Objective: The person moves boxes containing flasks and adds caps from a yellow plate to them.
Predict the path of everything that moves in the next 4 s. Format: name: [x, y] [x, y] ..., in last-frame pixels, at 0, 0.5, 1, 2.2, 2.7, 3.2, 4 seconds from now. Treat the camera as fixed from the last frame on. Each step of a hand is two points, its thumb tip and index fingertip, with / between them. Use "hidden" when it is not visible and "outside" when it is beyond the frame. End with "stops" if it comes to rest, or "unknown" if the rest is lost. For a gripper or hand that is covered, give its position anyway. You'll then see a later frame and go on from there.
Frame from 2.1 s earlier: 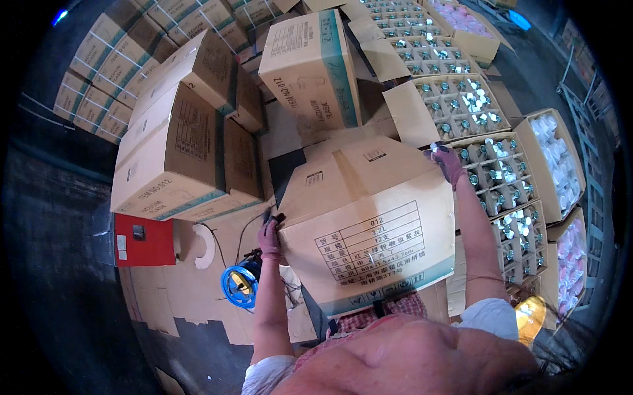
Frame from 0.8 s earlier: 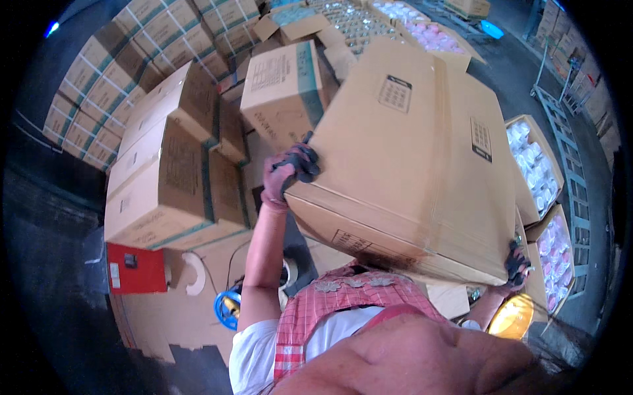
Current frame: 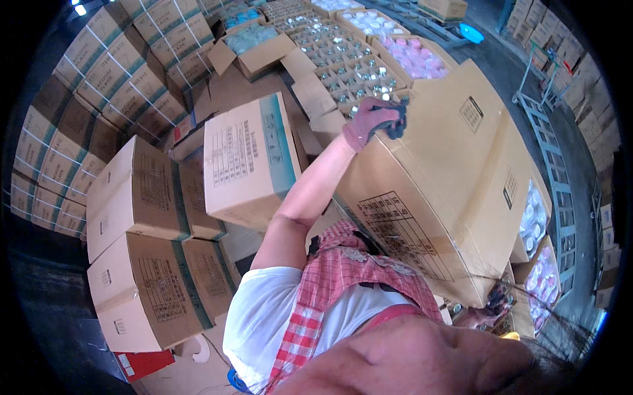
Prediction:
cardboard box of blue flasks: [435, 188] [432, 130] [430, 131] [413, 93] stops
left hand: [397, 117]/[402, 119] [403, 81]/[403, 85] [343, 103]/[340, 104] [259, 90]/[258, 94] [260, 55]/[259, 53] [262, 64]/[261, 62] [239, 84]/[238, 83]
right hand: [496, 326]/[494, 313] [493, 239]/[488, 231] [465, 140]/[465, 140] [349, 89]/[351, 94] [309, 81]/[311, 84] [278, 97]/[280, 99] [274, 53]/[280, 55]

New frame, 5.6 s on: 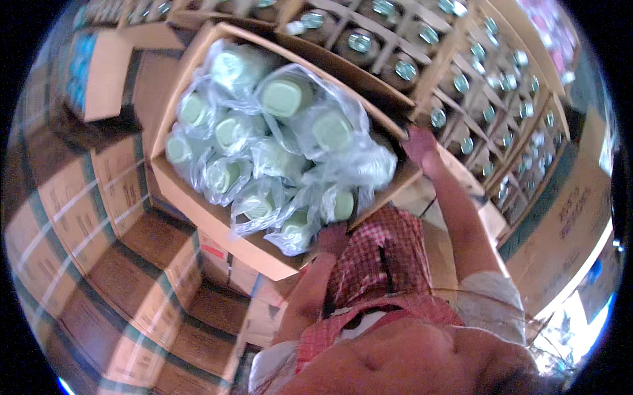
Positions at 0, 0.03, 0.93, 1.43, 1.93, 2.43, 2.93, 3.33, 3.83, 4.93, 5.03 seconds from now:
cardboard box of blue flasks: [559, 222] [559, 222] [559, 222] [559, 222] [559, 222] [559, 222] [559, 222] [559, 222] [559, 222] [541, 197] [535, 194]
open cardboard box of green flasks: [277, 148] [278, 143] [206, 111] stops
sealed cardboard box with teal stripe: hidden hidden [433, 320] [433, 323] [429, 314] [429, 311] [443, 331] [448, 342] [450, 333] [507, 394] [507, 394]
left hand: [343, 232]/[341, 228] [345, 230]/[342, 225] [407, 283]/[413, 270] [435, 277]/[436, 268] [434, 277]/[438, 267] [433, 261]/[430, 257] [465, 252]/[459, 251] [481, 273]/[477, 268] [469, 311]/[472, 304] [443, 115]/[389, 81] [411, 135]/[376, 99]
right hand: [401, 144]/[407, 132] [401, 138]/[408, 128] [418, 341]/[421, 339] [420, 334]/[419, 331] [434, 330]/[437, 323] [427, 324]/[430, 317] [417, 353]/[422, 348] [418, 371]/[422, 365] [433, 354]/[431, 352] [483, 291]/[483, 284] [521, 276]/[519, 271]

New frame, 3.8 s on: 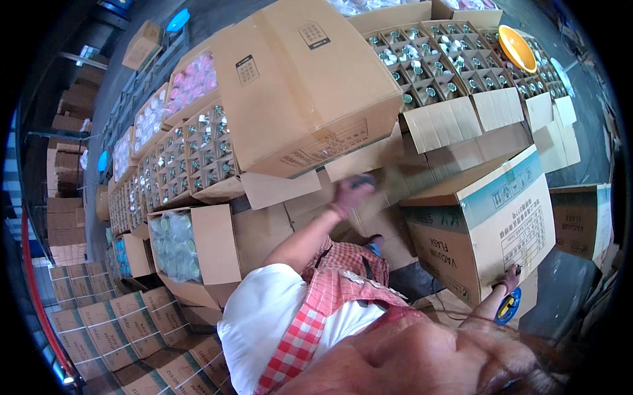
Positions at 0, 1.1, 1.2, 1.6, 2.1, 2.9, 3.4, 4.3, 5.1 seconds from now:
cardboard box of blue flasks: [302, 89] [248, 107] [243, 113] [233, 92] [274, 111] [259, 72] [217, 110] [192, 153] [203, 94]
sealed cardboard box with teal stripe: [485, 225] [343, 75] [343, 75] [343, 75] [343, 75] hidden hidden hidden hidden
small box cutter: hidden hidden hidden hidden hidden [336, 51] [250, 81] [196, 181] [299, 64]
left hand: [370, 187]/[369, 181] [179, 175]/[174, 186] [185, 189]/[182, 193] [244, 204]/[240, 215] [224, 220]/[225, 229] [225, 222]/[221, 230] [229, 204]/[222, 217] [246, 201]/[234, 216] [231, 144]/[215, 144]
right hand: [517, 263]/[517, 265] [336, 166]/[333, 166] [350, 114]/[349, 116] [324, 30]/[333, 30] [357, 43]/[359, 48] [336, 52]/[341, 53] [260, 82]/[252, 81] [199, 177]/[200, 176] [304, 59]/[302, 59]

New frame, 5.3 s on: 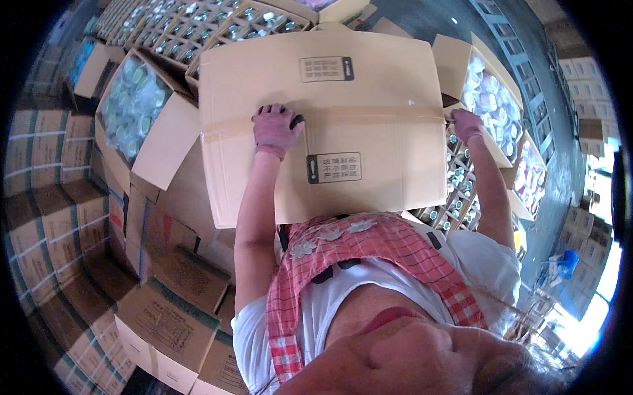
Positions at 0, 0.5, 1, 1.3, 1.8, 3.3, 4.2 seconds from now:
cardboard box of blue flasks: [321, 123] [330, 119] [348, 132] [353, 164] [336, 200] [316, 125] [313, 135]
small box cutter: [449, 118] [437, 125] hidden hidden hidden hidden hidden
left hand: [301, 123]/[291, 111] [296, 123]/[281, 115] [295, 154]/[284, 138] [240, 264]/[230, 233] [260, 286]/[258, 276] [247, 172]/[232, 161] [221, 158]/[219, 153]
right hand: [452, 120]/[452, 115] [437, 130]/[440, 131] [472, 157]/[464, 150] [489, 198]/[480, 188] [425, 276]/[420, 257] [421, 156]/[419, 142] [441, 122]/[443, 122]

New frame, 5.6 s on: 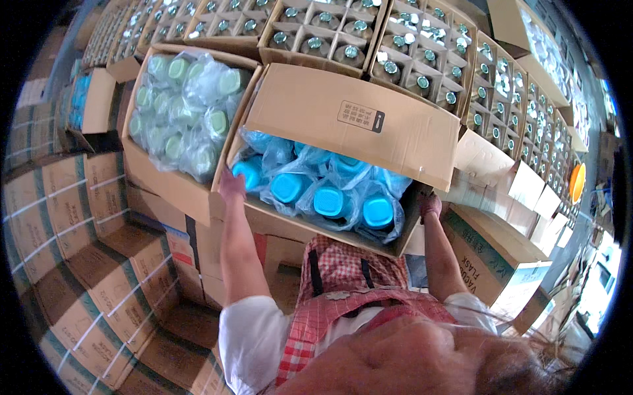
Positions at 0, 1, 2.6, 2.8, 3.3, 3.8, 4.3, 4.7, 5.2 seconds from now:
cardboard box of blue flasks: [331, 163] [341, 169] [338, 160] [339, 155] [348, 141] [372, 135] stops
sealed cardboard box with teal stripe: [493, 262] [493, 262] [493, 262] [493, 262] [493, 262] [493, 262] [493, 262] [505, 267] [506, 246]
left hand: [239, 175]/[225, 166] [302, 230]/[304, 228] [306, 225]/[303, 225] [303, 221]/[300, 223] [313, 206]/[311, 210] [446, 194]/[444, 189] [513, 248]/[512, 236] [516, 227]/[513, 218] [523, 201]/[516, 194]
right hand: [421, 198]/[426, 199] [418, 206]/[417, 206] [466, 151]/[467, 147] [446, 168]/[438, 164] [446, 157]/[441, 156] [488, 286]/[489, 281] [479, 327]/[479, 325] [500, 308]/[499, 305] [525, 298]/[526, 294]

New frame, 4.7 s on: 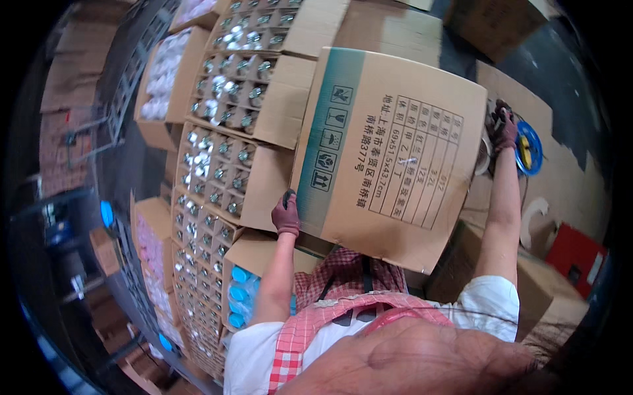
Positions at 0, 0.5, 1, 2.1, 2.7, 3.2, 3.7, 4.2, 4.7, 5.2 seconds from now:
sealed cardboard box with teal stripe: [388, 158] [358, 149] [355, 147] [387, 104] [391, 127] [388, 132] [397, 112] [393, 99] [391, 102] [395, 110]
small box cutter: hidden hidden hidden [372, 102] [453, 37] [462, 58] [399, 53] [338, 177] [341, 157] [420, 64]
left hand: [293, 195]/[289, 192] [262, 188]/[265, 190] [263, 195]/[269, 201] [323, 165]/[321, 164] [382, 145]/[357, 156] [377, 151]/[358, 160] [364, 185]/[345, 197] [372, 177]/[359, 184] [375, 179]/[362, 185] [378, 133]/[364, 131]
right hand: [502, 108]/[499, 106] [474, 62]/[468, 58] [457, 41]/[457, 46] [374, 94]/[369, 98] [454, 42]/[453, 41] [465, 60]/[465, 60] [404, 58]/[398, 55] [337, 170]/[340, 169] [342, 151]/[341, 151] [423, 59]/[422, 60]

